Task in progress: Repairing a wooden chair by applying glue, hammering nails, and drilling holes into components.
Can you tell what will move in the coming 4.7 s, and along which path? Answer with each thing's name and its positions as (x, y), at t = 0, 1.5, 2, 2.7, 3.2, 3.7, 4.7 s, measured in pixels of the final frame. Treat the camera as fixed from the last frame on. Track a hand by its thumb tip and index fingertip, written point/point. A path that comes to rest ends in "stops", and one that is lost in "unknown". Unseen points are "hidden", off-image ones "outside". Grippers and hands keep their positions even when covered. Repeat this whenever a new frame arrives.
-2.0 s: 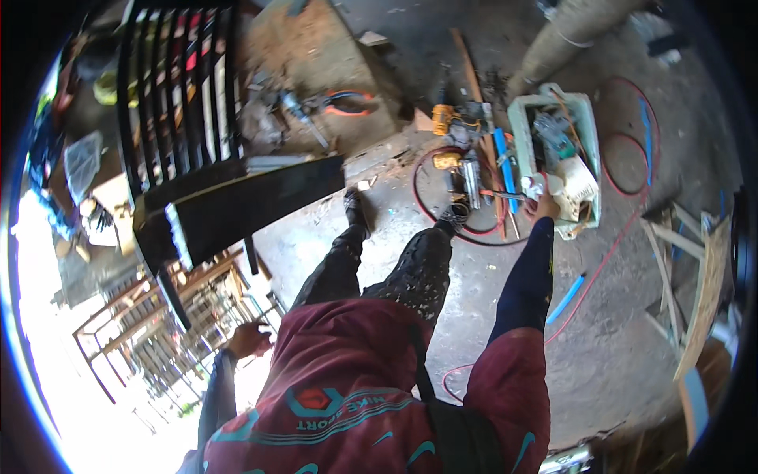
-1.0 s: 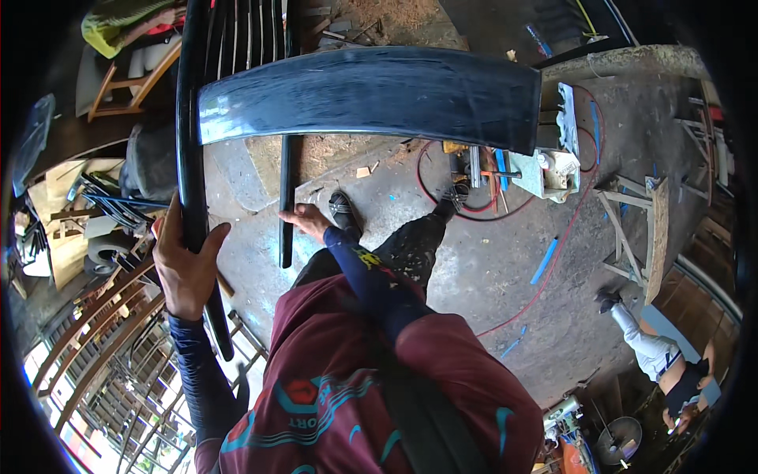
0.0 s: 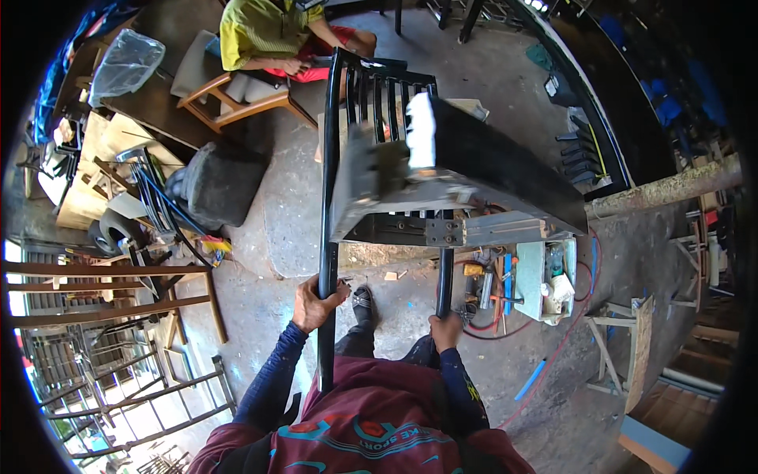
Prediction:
black slatted wooden chair: (391, 190) (390, 195) (389, 186) (388, 179) (406, 186) (407, 175) (391, 190)
black wooden chair rail with corner block: (373, 172) (339, 170) (380, 202) (384, 201) (371, 206) (370, 195) (378, 144)
pink-red crumpled rag: (342, 288) (431, 167) (412, 157) (417, 162) (405, 165) (401, 151) (435, 108)
left hand: (345, 290)/(338, 286) (430, 258)/(465, 192) (416, 233)/(454, 188) (423, 228)/(466, 183) (431, 227)/(466, 187) (430, 221)/(455, 183) (415, 172)/(461, 145)
right hand: (434, 315)/(435, 320) (437, 283)/(451, 277) (435, 288)/(448, 285) (436, 287)/(446, 282) (432, 287)/(443, 281) stops

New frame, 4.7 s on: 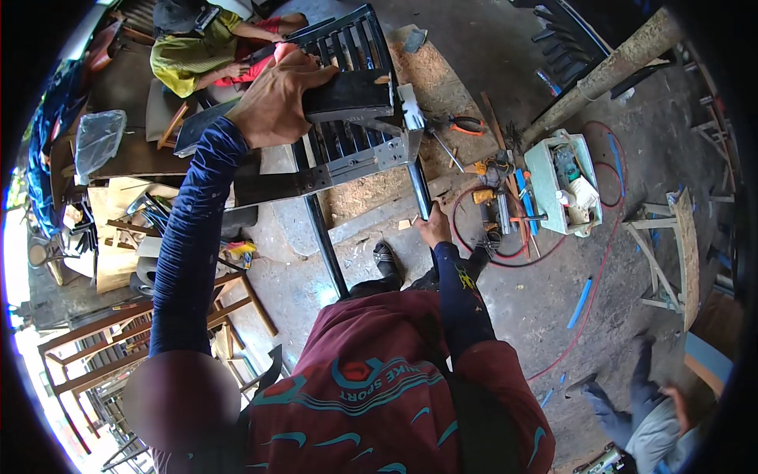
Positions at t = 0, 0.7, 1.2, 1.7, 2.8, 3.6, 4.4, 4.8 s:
black wooden chair rail with corner block: (302, 104) (309, 151) (295, 126) (323, 87) (342, 101) (294, 127) (296, 126) (302, 122)
pink-red crumpled rag: (285, 53) (264, 105) (287, 61) (299, 48) (290, 61) (277, 78) (286, 75) (292, 67)
blue-handled screwdriver: (441, 142) (441, 142) (441, 142) (441, 142) (441, 142) (511, 27) (332, 67) (388, 51)
left hand: (300, 113)/(333, 68) (340, 151)/(332, 98) (329, 122)/(332, 94) (314, 106)/(343, 75) (323, 115)/(331, 88) (327, 128)/(326, 97) (333, 128)/(331, 95) (333, 118)/(335, 87)
right hand: (419, 217)/(429, 208) (420, 217)/(430, 209) (420, 216)/(429, 210) (420, 217)/(429, 209) (449, 131)/(449, 120) (504, 37)/(513, 37) outside outside

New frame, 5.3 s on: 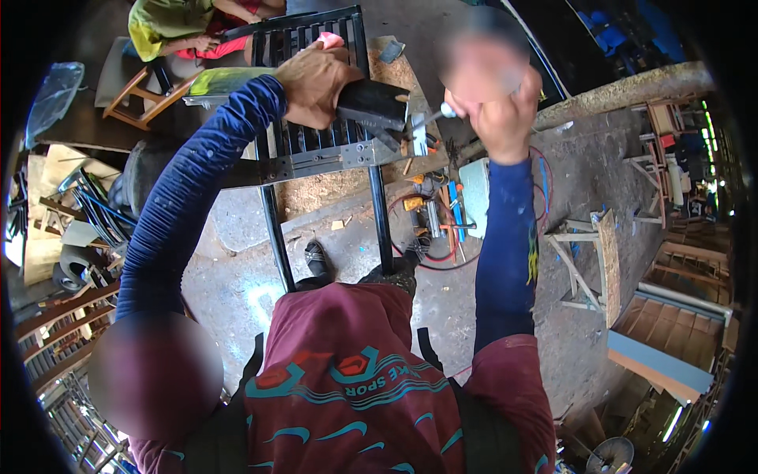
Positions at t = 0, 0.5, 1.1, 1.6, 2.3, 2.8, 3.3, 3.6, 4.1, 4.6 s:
black wooden chair rail with corner block: (302, 92) (298, 99) (332, 98) (282, 105) (145, 284) (220, 306) (239, 280) (271, 265) (260, 281) (263, 296)
pink-red crumpled rag: (330, 41) (321, 49) (316, 48) (281, 50) (182, 264) (244, 288) (254, 277) (244, 243) (279, 282) (288, 296)
blue-handled screwdriver: (448, 110) (429, 180) (433, 280) (473, 187) (364, 230) (347, 220) (379, 249) (402, 248) (411, 238) (377, 231)
left hand: (330, 104)/(351, 84) (324, 115)/(350, 86) (309, 111)/(337, 77) (285, 116)/(313, 80) (151, 287)/(150, 251) (205, 294)/(229, 270) (245, 290)/(250, 266) (264, 287)/(269, 250) (276, 258)/(283, 261) (267, 266)/(290, 265)
right hand: (461, 57)/(447, 53) (400, 185)/(383, 187) (396, 267)/(407, 241) (484, 176)/(485, 160) (384, 208)/(384, 214) (364, 189)/(368, 196) (395, 210)/(392, 214) (421, 211)/(416, 214) (444, 222)/(436, 227) (404, 226)/(392, 225)

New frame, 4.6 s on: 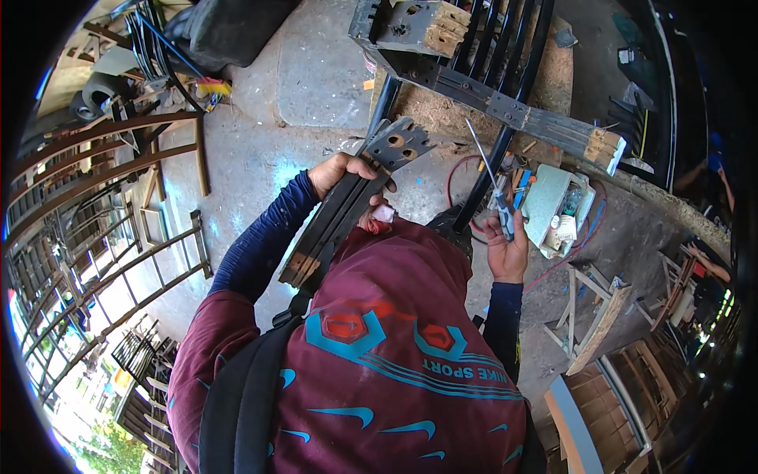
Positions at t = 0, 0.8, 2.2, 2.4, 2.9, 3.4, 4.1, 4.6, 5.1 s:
black wooden chair rail with corner block: (347, 204) (355, 164) (405, 162) (427, 178) (465, 183) (510, 258) (568, 307) (563, 365) (549, 346)
blue-handled screwdriver: (499, 199) (496, 63) (502, 71) stops
left hand: (373, 173)/(394, 183) (349, 189)/(353, 170) (387, 181)/(399, 133) (417, 170)/(432, 152) (456, 188)/(459, 179) (501, 252)/(500, 236) (553, 317)/(566, 306) (542, 349)/(570, 344) (529, 332)/(538, 316)
right hand: (524, 211)/(510, 201) (479, 86)/(489, 70) (435, 223)/(446, 159) (464, 194)/(483, 165) (498, 212)/(515, 200) (536, 288)/(546, 282) (562, 371)/(565, 368) (558, 394)/(571, 389) (554, 379)/(567, 377)

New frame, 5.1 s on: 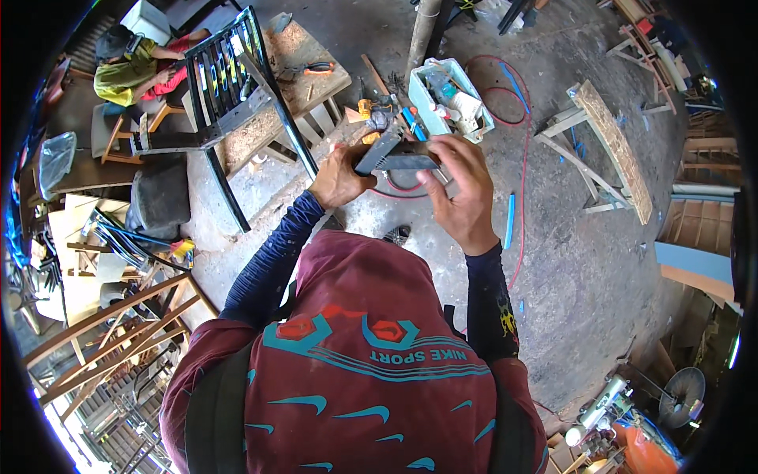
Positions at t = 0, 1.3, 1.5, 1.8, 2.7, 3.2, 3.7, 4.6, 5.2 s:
black wooden chair rail with corner block: (381, 155) (269, 195) (270, 191) (252, 172) (244, 163) (241, 172) (245, 184) (235, 192) (232, 183)
pink-red crumpled rag: hidden hidden hidden (238, 165) hidden hidden (259, 200) (243, 206) (249, 207)
left hand: (372, 175)/(369, 156) (258, 211)/(264, 206) (258, 208)/(264, 203) (248, 196)/(258, 172) (244, 188)/(256, 178) (246, 187)/(261, 181) (254, 167)/(267, 177) (246, 176)/(249, 186) (240, 176)/(250, 185)
right hand: (432, 169)/(442, 147) (279, 207)/(287, 200) (283, 202)/(298, 193) (265, 187)/(269, 149) (253, 172)/(252, 151) (267, 156)/(279, 137) (288, 127)/(302, 122) (273, 147)/(286, 139) (261, 132)/(273, 125)

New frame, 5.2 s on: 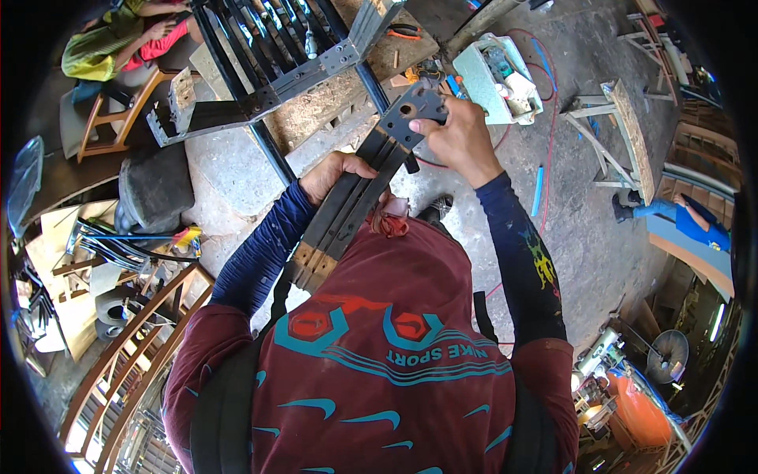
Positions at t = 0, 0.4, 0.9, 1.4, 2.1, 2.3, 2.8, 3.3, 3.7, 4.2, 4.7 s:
black wooden chair rail with corner block: (361, 184) (354, 185) (362, 158) (397, 152) (451, 143) (457, 144) (440, 181) (396, 165) (308, 180) (289, 152) (378, 87)
pink-red crumpled rag: (391, 217) (388, 212) hidden hidden (401, 157) (403, 158) hidden hidden hidden (337, 166) (353, 75)
orange-handled pliers: (402, 31) (402, 31) (402, 31) (402, 31) (402, 31) (402, 31) (402, 31) (402, 31) (421, 43) (448, 63) (492, 107)
left hand: (372, 174)/(381, 185) (362, 172)/(380, 181) (357, 188)/(358, 176) (400, 184)/(392, 155) (444, 177)/(437, 139) (448, 179)/(440, 142) (458, 185)/(439, 174) (409, 182)/(395, 168) (323, 189)/(323, 187) (282, 147)/(320, 146) (374, 124)/(379, 111)
right hand: (417, 121)/(431, 114) (409, 121)/(415, 108) (415, 156)/(423, 127) (437, 150)/(433, 135) (489, 138)/(484, 116) (494, 141)/(489, 120) (486, 133)/(485, 106) (428, 127)/(431, 110) (403, 37)/(412, 18) (434, 66)/(444, 65) (471, 117)/(468, 120)

